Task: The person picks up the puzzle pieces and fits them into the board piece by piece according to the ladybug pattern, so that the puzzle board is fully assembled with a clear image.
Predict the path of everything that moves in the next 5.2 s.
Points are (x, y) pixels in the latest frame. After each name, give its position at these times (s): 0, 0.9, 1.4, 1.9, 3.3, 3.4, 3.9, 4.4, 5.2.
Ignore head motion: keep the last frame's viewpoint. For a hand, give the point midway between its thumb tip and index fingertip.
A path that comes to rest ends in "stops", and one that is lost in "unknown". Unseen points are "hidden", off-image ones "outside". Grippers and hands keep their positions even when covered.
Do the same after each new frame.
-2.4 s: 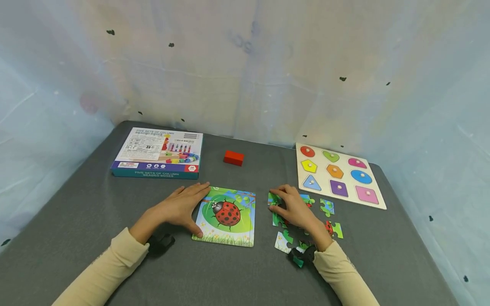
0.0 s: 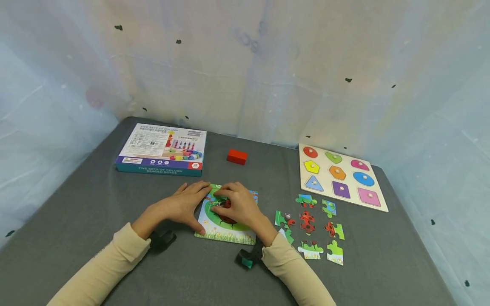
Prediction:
left hand: (205, 209) (206, 213) (208, 214) (213, 216) stops
right hand: (209, 204) (214, 200) (215, 197) (215, 197) (268, 201) (276, 201) (300, 201) stops

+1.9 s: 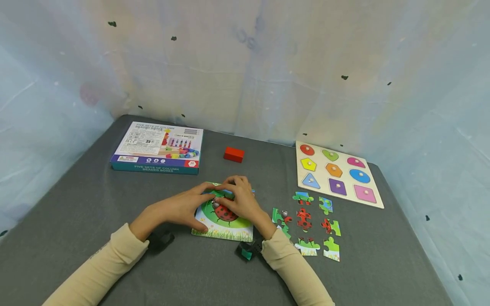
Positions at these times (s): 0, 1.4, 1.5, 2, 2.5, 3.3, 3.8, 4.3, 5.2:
blue and green edge puzzle piece: (302, 197) (302, 197) (302, 197) (302, 197) (303, 197) (300, 196) (275, 189) (228, 192) (228, 192)
right hand: (212, 195) (265, 198) (273, 198) (297, 198) (303, 199) (300, 197) (274, 193) (234, 197) (226, 200)

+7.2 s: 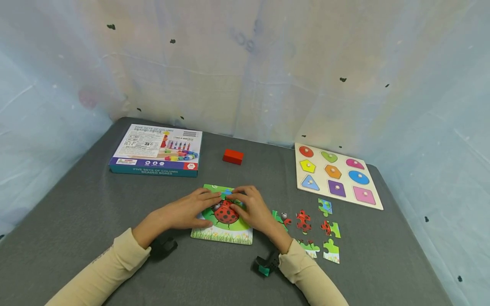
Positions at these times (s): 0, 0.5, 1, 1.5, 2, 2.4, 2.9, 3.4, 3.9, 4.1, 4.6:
blue and green corner puzzle piece: (325, 207) (325, 207) (325, 207) (325, 207) (325, 207) (325, 207) (325, 207) (325, 207) (325, 207) (325, 207) (314, 200)
right hand: (225, 203) (225, 203) (223, 204) (220, 211) (228, 209) (269, 203) (314, 201) (323, 206) (321, 208) (322, 209) (309, 204)

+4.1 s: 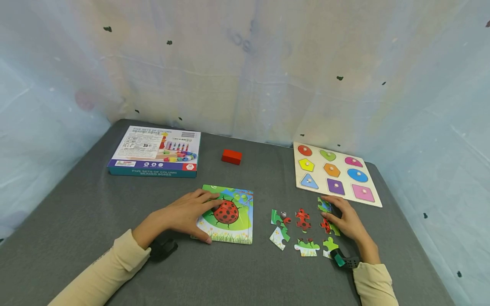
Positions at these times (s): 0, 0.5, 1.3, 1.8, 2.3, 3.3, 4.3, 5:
blue and green corner puzzle piece: (325, 205) (313, 199) (257, 194) (241, 197) stops
left hand: (215, 221) (220, 220) (223, 218) (222, 219) (223, 219) (226, 221) unknown
right hand: (321, 207) (308, 202) (251, 200) (237, 200) (236, 204) (236, 205) (235, 207) (236, 202)

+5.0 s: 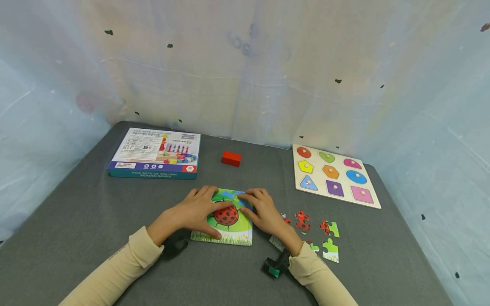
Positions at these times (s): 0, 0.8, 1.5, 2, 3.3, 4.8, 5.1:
ladybug head puzzle piece: (285, 218) (285, 218) (285, 218) (285, 218) (272, 212) (209, 213) (209, 213)
left hand: (224, 221) (209, 215) (201, 215) (201, 215) unknown
right hand: (236, 204) (236, 204) (240, 204) (276, 212) (269, 214) (206, 215) (206, 214)

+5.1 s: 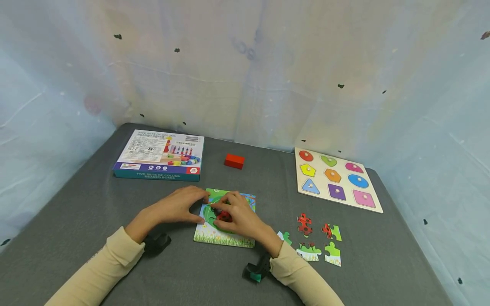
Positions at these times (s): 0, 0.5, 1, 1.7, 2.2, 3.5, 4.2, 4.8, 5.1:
right hand: (209, 216) (209, 214) (210, 213) (212, 212) (212, 210) (297, 215) (298, 224) (300, 226) (295, 221)

